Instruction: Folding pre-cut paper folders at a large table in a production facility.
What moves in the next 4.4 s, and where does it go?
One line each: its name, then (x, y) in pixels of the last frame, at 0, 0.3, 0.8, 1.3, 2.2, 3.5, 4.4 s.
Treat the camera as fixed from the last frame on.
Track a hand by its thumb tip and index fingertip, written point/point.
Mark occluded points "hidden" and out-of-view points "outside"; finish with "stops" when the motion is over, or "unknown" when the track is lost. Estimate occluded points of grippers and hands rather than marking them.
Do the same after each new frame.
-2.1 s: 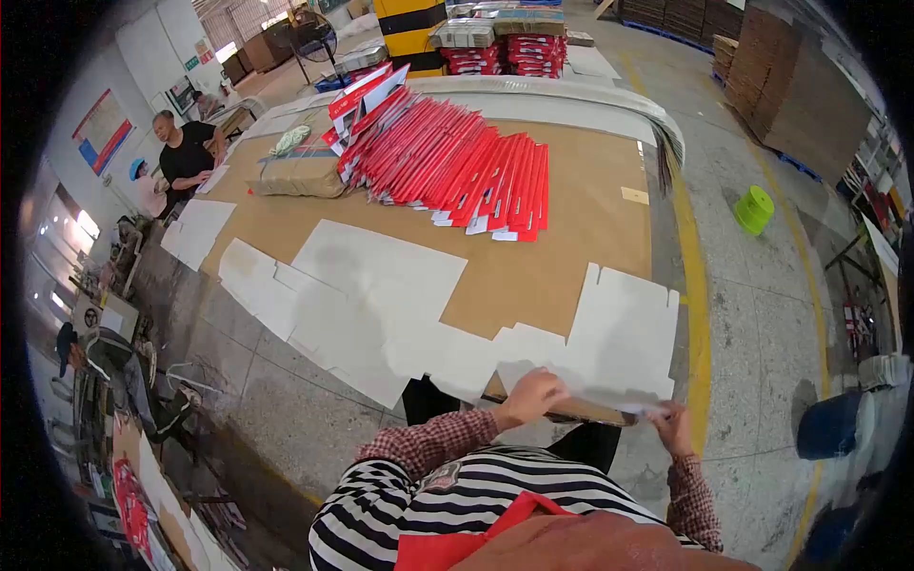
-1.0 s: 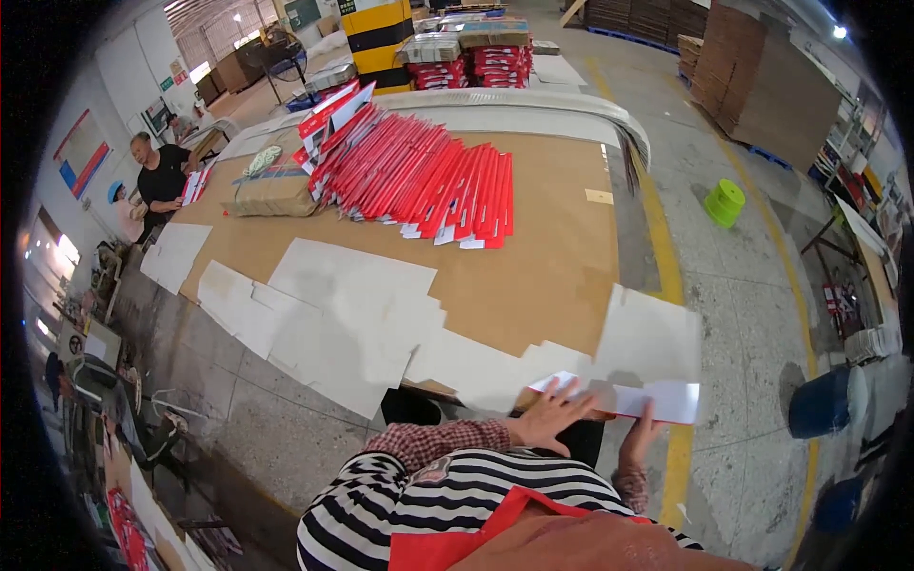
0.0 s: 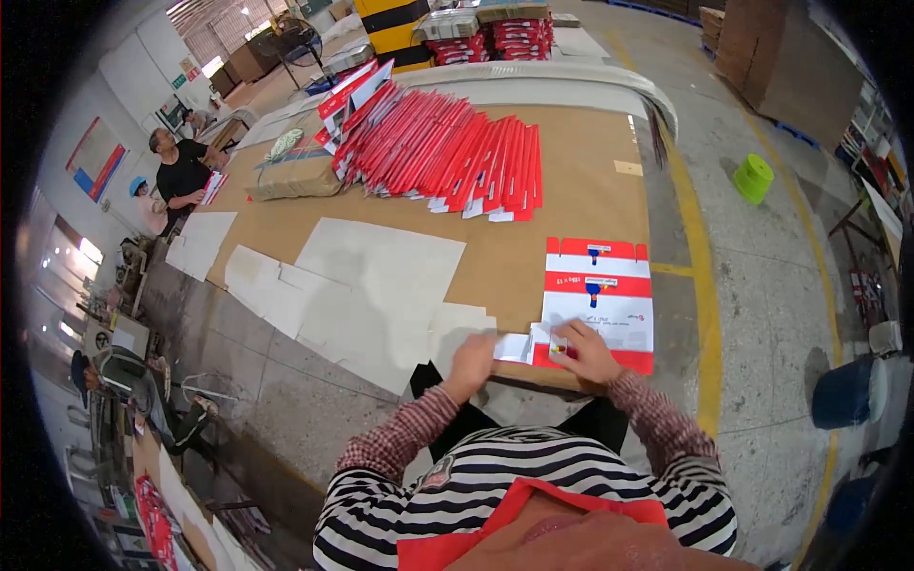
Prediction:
red and white die-cut paper folder: (586, 314) (594, 328) (595, 330) (596, 327) (610, 326) (544, 177) hidden
red and white die-cut paper folder: (360, 290) (360, 290) (360, 290) (360, 290) (360, 290) (365, 288) (594, 319)
left hand: (489, 356)/(494, 339) (488, 411)/(500, 383) (472, 414)/(487, 388) (459, 371)/(453, 371) (559, 391)/(553, 327) (413, 398)/(397, 369) (563, 369)/(567, 356)
right hand: (554, 358)/(556, 335) (548, 393)/(538, 368) (543, 398)/(530, 370) (543, 393)/(533, 373) (581, 390)/(580, 343) (553, 179)/(556, 172) (653, 361)/(667, 340)

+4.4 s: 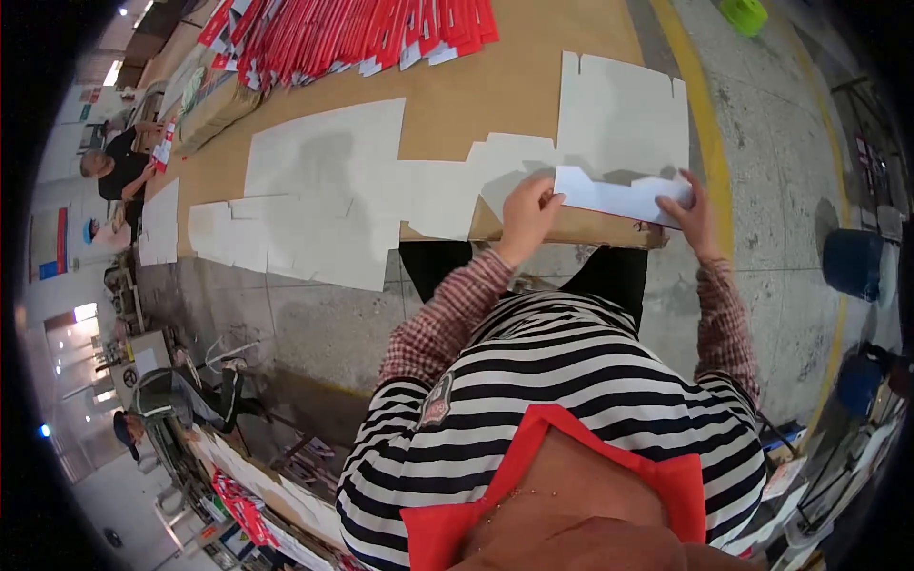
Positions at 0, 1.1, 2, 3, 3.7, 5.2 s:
red and white die-cut paper folder: (586, 160) (635, 198) (596, 160) (596, 157) (601, 151) hidden
red and white die-cut paper folder: (311, 200) (311, 200) (311, 200) (311, 200) (311, 200) (485, 155)
left hand: (559, 219)/(562, 202) (630, 309)/(653, 236) (507, 242)/(507, 211) (551, 249)/(531, 172) (546, 195)/(538, 155) (541, 267)/(553, 224)
right hand: (664, 201)/(676, 176) (656, 219)/(664, 191) (541, 230)/(525, 196) (582, 232)/(558, 190) (632, 209)/(634, 178) (570, 229)/(557, 199)

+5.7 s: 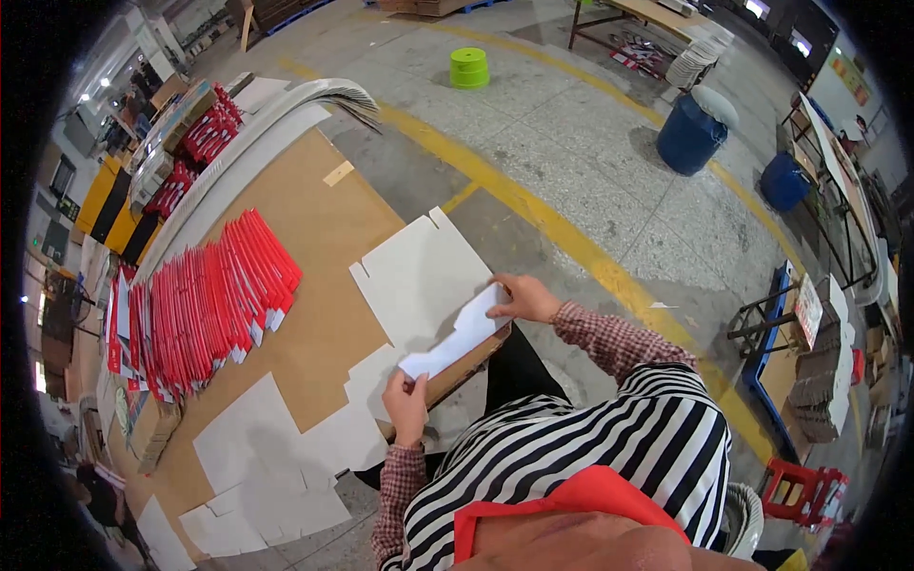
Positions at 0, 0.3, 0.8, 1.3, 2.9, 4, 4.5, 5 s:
red and white die-cut paper folder: (417, 314) (424, 312) (432, 307) (375, 312) (427, 325) (427, 317) (378, 287) (309, 199)
red and white die-cut paper folder: (257, 464) (257, 464) (257, 464) (257, 464) (257, 464) (257, 464) (257, 464) (248, 448)
left hand: (430, 384)/(420, 370) (441, 406)/(429, 375) (442, 399)/(416, 368) (487, 411)/(453, 362) (376, 462)/(370, 459) (428, 384)/(394, 357) (435, 369)/(396, 349) (361, 491)/(330, 490)
right hand: (493, 317)/(492, 288) (459, 365)/(437, 344) (455, 372)/(437, 351) (429, 360)/(405, 322) (435, 428)/(405, 420) (456, 373)/(426, 363) (449, 339)/(441, 302) (329, 196)/(322, 187)

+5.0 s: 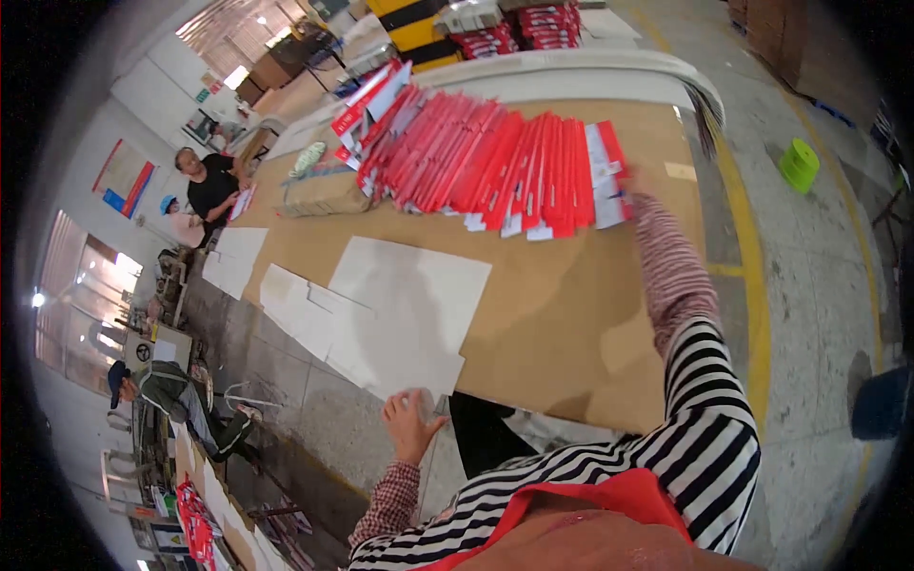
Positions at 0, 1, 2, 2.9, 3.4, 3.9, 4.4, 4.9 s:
red and white die-cut paper folder: (393, 314) (560, 375) (543, 309) (526, 208) (585, 191) (608, 345) (626, 358) (628, 352)
red and white die-cut paper folder: hidden (460, 355) (462, 361) (478, 338) (416, 326) stops
left hand: (438, 419)/(415, 397) (583, 453)/(586, 427) (430, 455)/(439, 449) (374, 463)/(374, 461) (248, 360)/(251, 364) (440, 366)/(428, 333) (580, 423)/(598, 399) (595, 415)/(613, 385)
right hand: (615, 183)/(614, 170) (651, 400)/(645, 389) (650, 310)/(644, 300) (640, 260)/(628, 250) (697, 269)/(688, 270) (672, 405)/(659, 393) (687, 420)/(688, 401) (629, 401)/(633, 374)

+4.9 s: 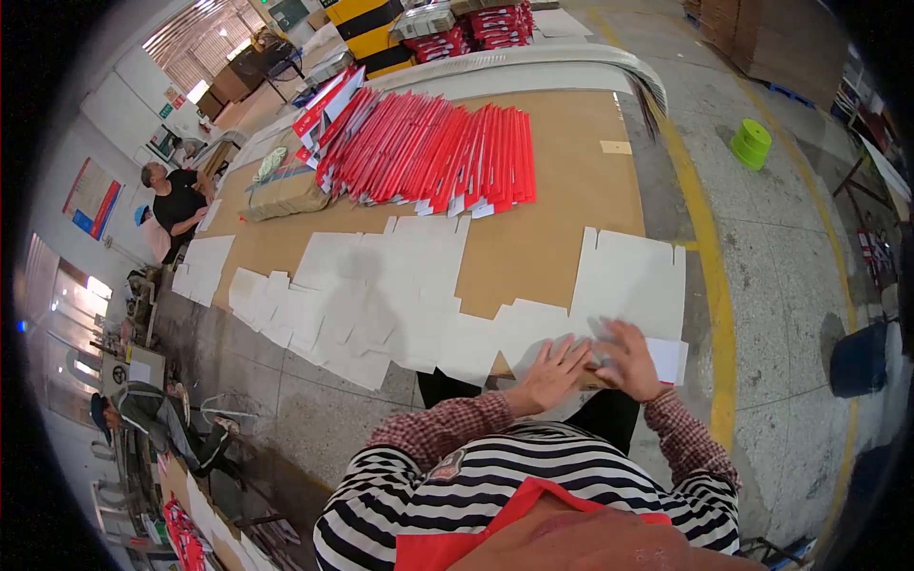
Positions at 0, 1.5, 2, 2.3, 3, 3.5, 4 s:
red and white die-cut paper folder: (600, 317) (608, 299) (588, 304) (594, 304) (608, 321) (610, 322) (617, 311)
left hand: (570, 382)/(587, 351) (525, 376)/(529, 356) (490, 344)/(484, 336) (490, 342)/(482, 336) (474, 385)/(470, 360) (469, 375)/(466, 368) (562, 378)/(555, 310)
right hand: (603, 367)/(606, 339) (617, 356)/(617, 317) (587, 356)/(589, 341) (531, 344)/(530, 314) (551, 393)/(538, 367) (550, 393)/(539, 368) (589, 372)/(581, 328)

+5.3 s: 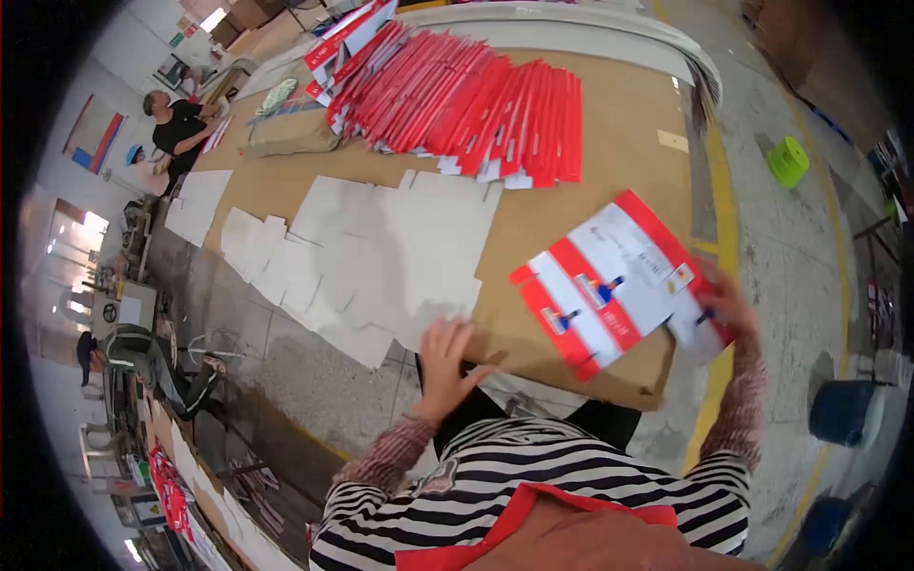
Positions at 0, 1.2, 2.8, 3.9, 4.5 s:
red and white die-cut paper folder: (617, 285) (584, 142) stops
red and white die-cut paper folder: (414, 264) (585, 326) (622, 322) (601, 299) (604, 313)
left hand: (490, 368)/(470, 326) (589, 416)/(606, 393) (574, 403)/(595, 353) (513, 332)/(502, 322) (466, 398)/(474, 379)
right hand: (699, 300)/(695, 263) (642, 408)/(636, 392) (634, 387)/(649, 357) (597, 364)/(607, 331) (537, 389)/(525, 364)

